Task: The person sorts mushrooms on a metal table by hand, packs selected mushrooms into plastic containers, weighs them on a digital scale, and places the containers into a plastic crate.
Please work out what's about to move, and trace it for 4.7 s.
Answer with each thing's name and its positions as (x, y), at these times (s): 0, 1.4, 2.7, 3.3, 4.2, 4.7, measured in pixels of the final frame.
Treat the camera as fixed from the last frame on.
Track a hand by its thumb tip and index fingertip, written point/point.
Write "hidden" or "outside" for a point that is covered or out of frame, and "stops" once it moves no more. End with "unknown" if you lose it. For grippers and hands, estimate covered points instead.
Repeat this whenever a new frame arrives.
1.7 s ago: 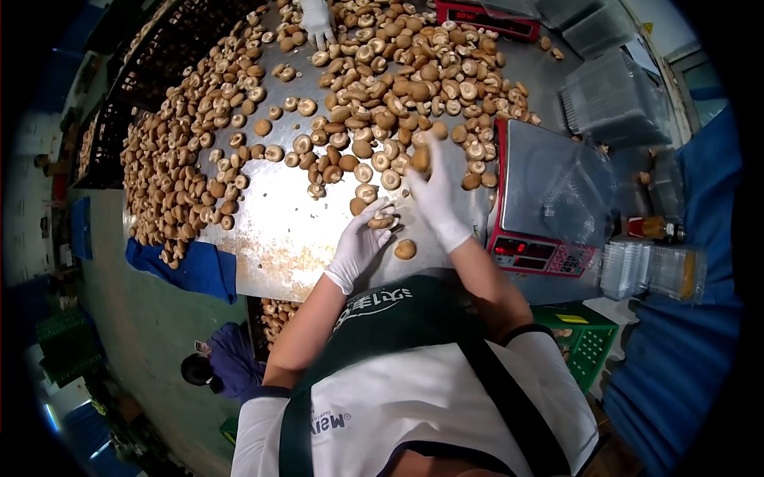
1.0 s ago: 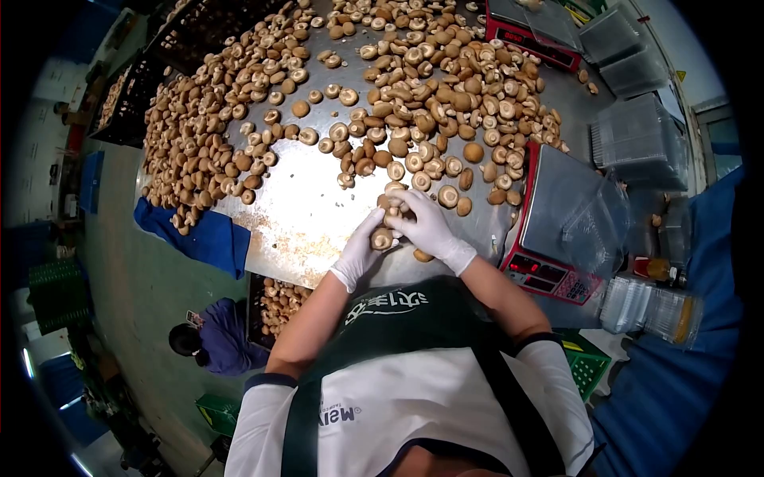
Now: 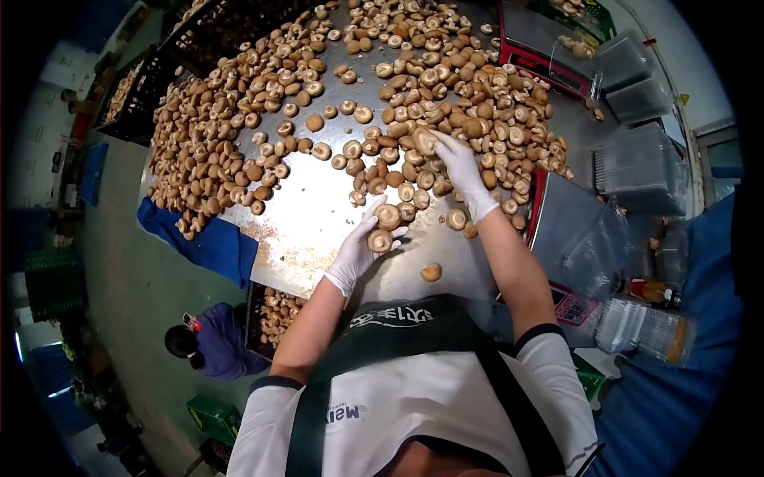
handful of brown mushrooms: (383, 229) (377, 246) (369, 236) (370, 247) (390, 263) (384, 240)
left hand: (374, 216)/(386, 198) (359, 224)/(384, 225) (346, 204)/(379, 212) (350, 215)/(384, 221) (374, 231)/(409, 245) (361, 207)/(391, 207)
right hand: (434, 142)/(428, 131) (389, 133)/(387, 112) (471, 143)/(472, 123) (462, 116)/(472, 105) (405, 240)/(395, 229) (423, 113)/(437, 102)

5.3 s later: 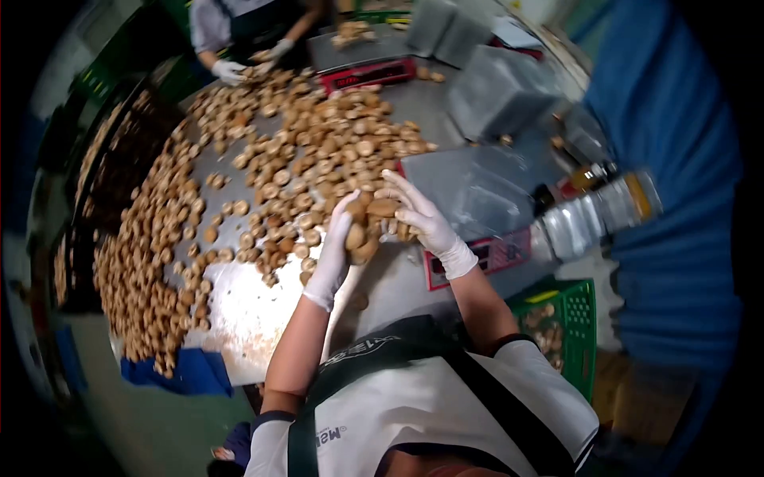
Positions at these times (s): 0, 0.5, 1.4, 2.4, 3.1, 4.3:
handful of brown mushrooms: (368, 227) (493, 205) stops
left hand: (347, 210)/(358, 193) (490, 209)/(487, 176) (412, 235)/(401, 202) (296, 236)/(306, 225) (296, 226)/(311, 224) (293, 246)/(300, 233)
right hand: (398, 212)/(384, 178) (504, 199)/(502, 183) (439, 136)/(433, 118) (326, 157)/(323, 144) (341, 132)/(345, 124) (353, 127)/(354, 122)

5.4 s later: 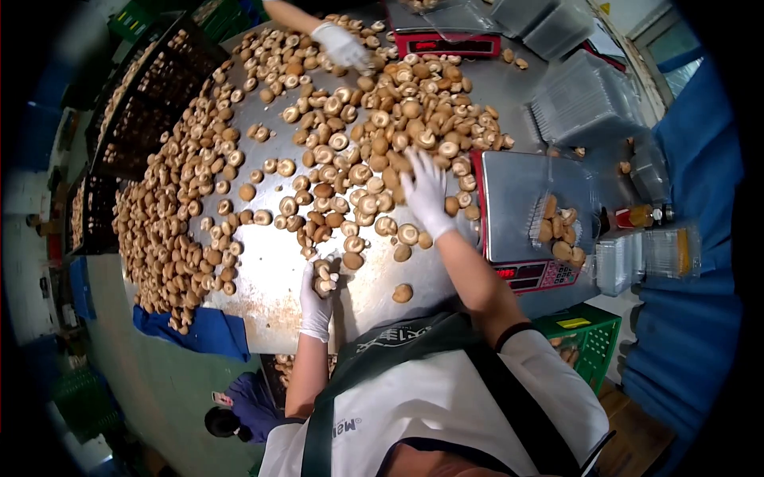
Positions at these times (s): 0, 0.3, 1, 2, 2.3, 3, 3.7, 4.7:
small handful of brown mushrooms: (325, 278) (295, 295) (353, 269) (357, 290) (346, 295) (342, 286) (388, 249) (571, 229)
left hand: (306, 263)/(319, 256) (275, 285)/(286, 274) (343, 255)/(344, 242) (343, 268)/(361, 267) (329, 279)/(348, 277) (326, 268)/(343, 264) (382, 257)/(380, 226) (459, 298)/(468, 273)
right hand: (401, 175)/(409, 150) (403, 160)/(409, 137) (381, 163)/(379, 156) (358, 293)/(346, 268) (421, 169)/(432, 146) (405, 169)/(402, 155) (418, 218)/(404, 206) (532, 260)/(533, 235)

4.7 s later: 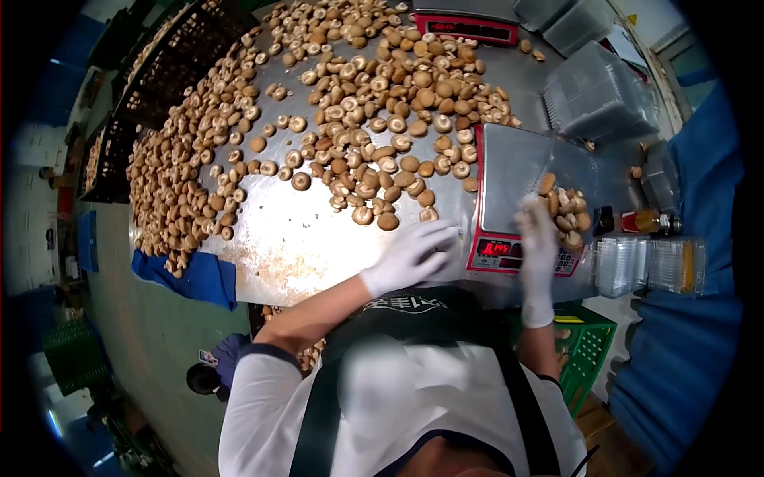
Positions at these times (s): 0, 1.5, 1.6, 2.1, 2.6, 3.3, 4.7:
brown mushroom: hidden (342, 248) (338, 253) (326, 230) hidden hidden hidden
large handful of brown mushrooms: hidden hidden hidden (323, 176) (323, 176) (345, 199) (263, 313)
left hand: (443, 257)/(455, 231) (336, 235)/(349, 236) (333, 239)/(340, 239) (330, 226)/(325, 212) (291, 146)/(273, 134) (335, 197)/(340, 177) (296, 308)/(274, 287)
right hand: (523, 227)/(526, 202) (393, 174)/(392, 161) (404, 173)/(398, 162) (371, 177)/(365, 160) (431, 277)/(453, 240) (379, 223)/(376, 179) (300, 312)/(278, 277)

